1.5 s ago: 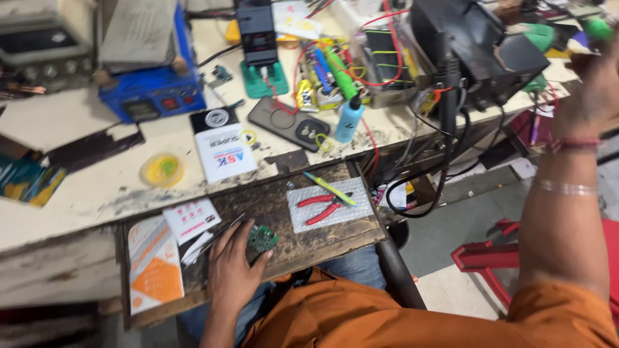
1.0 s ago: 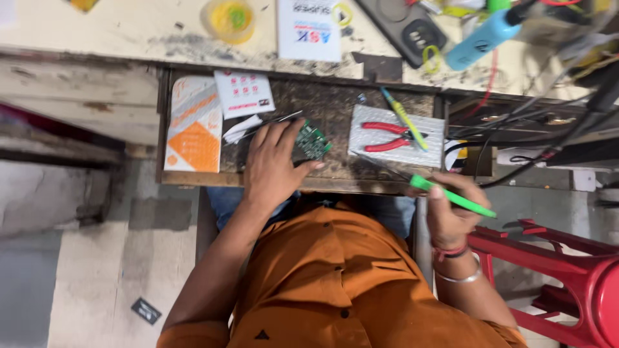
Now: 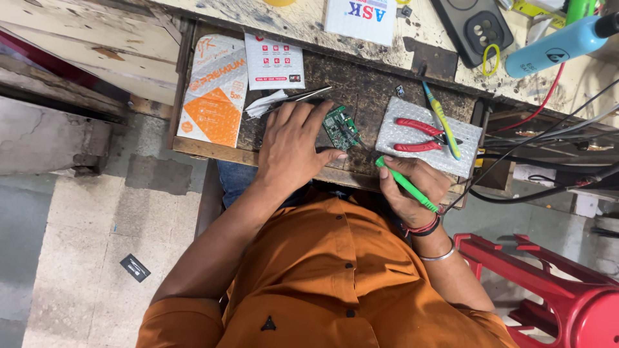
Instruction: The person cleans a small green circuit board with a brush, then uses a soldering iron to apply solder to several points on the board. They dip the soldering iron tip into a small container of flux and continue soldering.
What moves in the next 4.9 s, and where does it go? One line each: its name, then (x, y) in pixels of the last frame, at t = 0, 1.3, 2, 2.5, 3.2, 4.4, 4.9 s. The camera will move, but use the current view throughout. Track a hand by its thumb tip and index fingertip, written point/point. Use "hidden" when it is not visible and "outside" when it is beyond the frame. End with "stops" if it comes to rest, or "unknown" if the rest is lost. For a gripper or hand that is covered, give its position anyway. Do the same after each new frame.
green-handled soldering iron: (389, 169) (382, 171) (441, 143) (458, 136) (346, 128) (326, 107) (339, 104)
small green circuit board: (341, 129) (338, 125) (338, 123) (338, 120) (331, 116) stops
left hand: (342, 159)/(327, 103) (340, 153)/(322, 111) (340, 149)/(326, 106) (331, 133)/(322, 108) (353, 130)/(371, 120) (328, 125)/(337, 97) (341, 120)/(348, 99)
right hand: (384, 165)/(389, 158) (375, 166)/(377, 157) (465, 142)/(449, 139) (485, 134)/(465, 141) (335, 209)/(349, 168) (435, 152)/(439, 153) (488, 171)/(500, 161)

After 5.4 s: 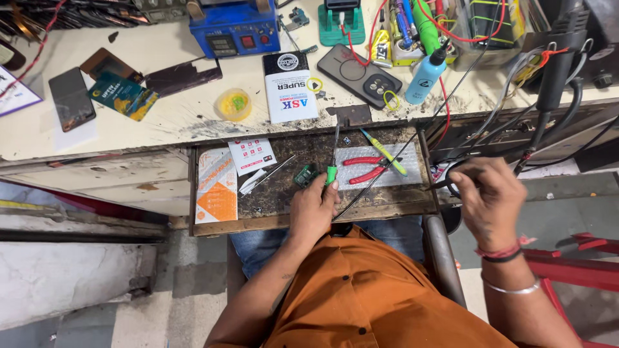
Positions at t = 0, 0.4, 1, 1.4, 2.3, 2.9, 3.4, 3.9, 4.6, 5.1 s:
green-handled soldering iron: (332, 173) (339, 169) (339, 170) (341, 167) (344, 166) (339, 170) (342, 169) (341, 170) (337, 171) (335, 171)
flat metal file: hidden (424, 155) (367, 137) (367, 133) (371, 135) (363, 129) (362, 129) (361, 130) (370, 141) (366, 138)
right hand: (452, 170)/(460, 174) (426, 173)/(427, 161) (387, 157)/(363, 127) (386, 159)/(368, 129) (391, 160)/(370, 128) (382, 152)/(361, 122) (383, 152)/(361, 122) (382, 155)/(359, 123) (392, 169)/(369, 135) (388, 164)/(366, 132)

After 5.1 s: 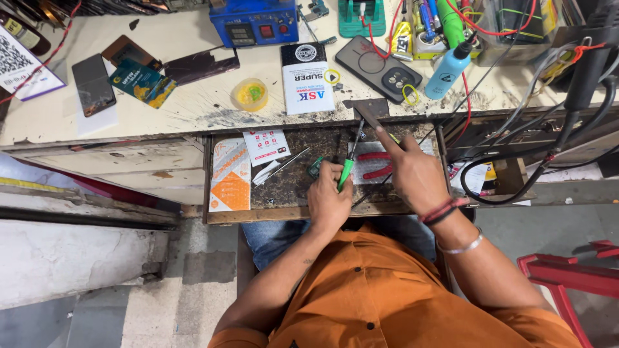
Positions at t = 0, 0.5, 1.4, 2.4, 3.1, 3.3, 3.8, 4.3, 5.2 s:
flat metal file: (381, 133) (376, 130) (379, 133) (371, 125) (386, 141) (376, 127) (372, 126) (369, 123) (380, 133)
right hand: (402, 161)/(382, 128) (396, 156)/(376, 121) (397, 160)/(378, 124) (387, 152)/(368, 115) (404, 168)/(383, 134) (394, 151)/(374, 118) (388, 150)/(369, 117) (385, 150)/(366, 113) (399, 160)/(379, 125)

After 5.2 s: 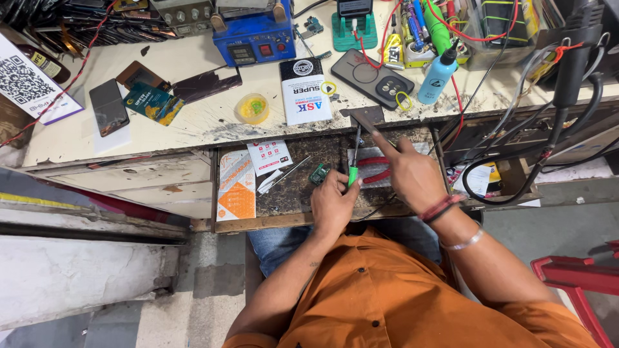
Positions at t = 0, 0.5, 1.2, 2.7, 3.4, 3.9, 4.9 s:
flat metal file: (379, 139) (372, 129) (370, 127) (374, 134) (379, 137) (375, 132) (390, 144)
right hand: (399, 165)/(377, 131) (391, 153)/(369, 119) (388, 149)/(367, 117) (395, 158)/(372, 126) (398, 161)/(375, 129) (398, 156)/(374, 124) (412, 179)/(391, 138)

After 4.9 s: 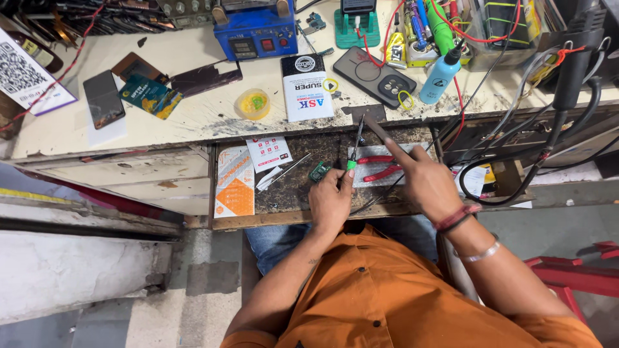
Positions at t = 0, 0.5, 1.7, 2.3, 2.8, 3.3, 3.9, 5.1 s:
flat metal file: (390, 143) (370, 126) (383, 134) (375, 128) (381, 133) (401, 145) (395, 140) (372, 123)
right hand: (410, 179)/(390, 137) (391, 150)/(366, 118) (407, 160)/(382, 127) (398, 155)/(374, 121) (402, 155)/(378, 124) (424, 174)/(401, 139) (414, 165)/(395, 134) (397, 148)/(371, 117)

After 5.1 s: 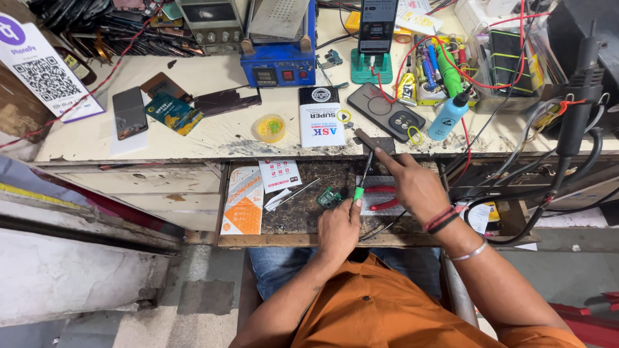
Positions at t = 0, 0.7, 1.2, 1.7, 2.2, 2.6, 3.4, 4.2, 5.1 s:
flat metal file: (380, 154) (380, 152) (402, 168) (406, 174) (379, 152) (417, 176) (394, 166) (383, 157) (379, 154)
right hand: (404, 179)/(380, 148) (404, 178)/(380, 148) (427, 199)/(404, 166) (432, 207)/(408, 171) (402, 180)/(380, 149) (438, 206)/(417, 172) (410, 189)/(392, 162) (405, 182)/(383, 150) (402, 183)/(380, 149)

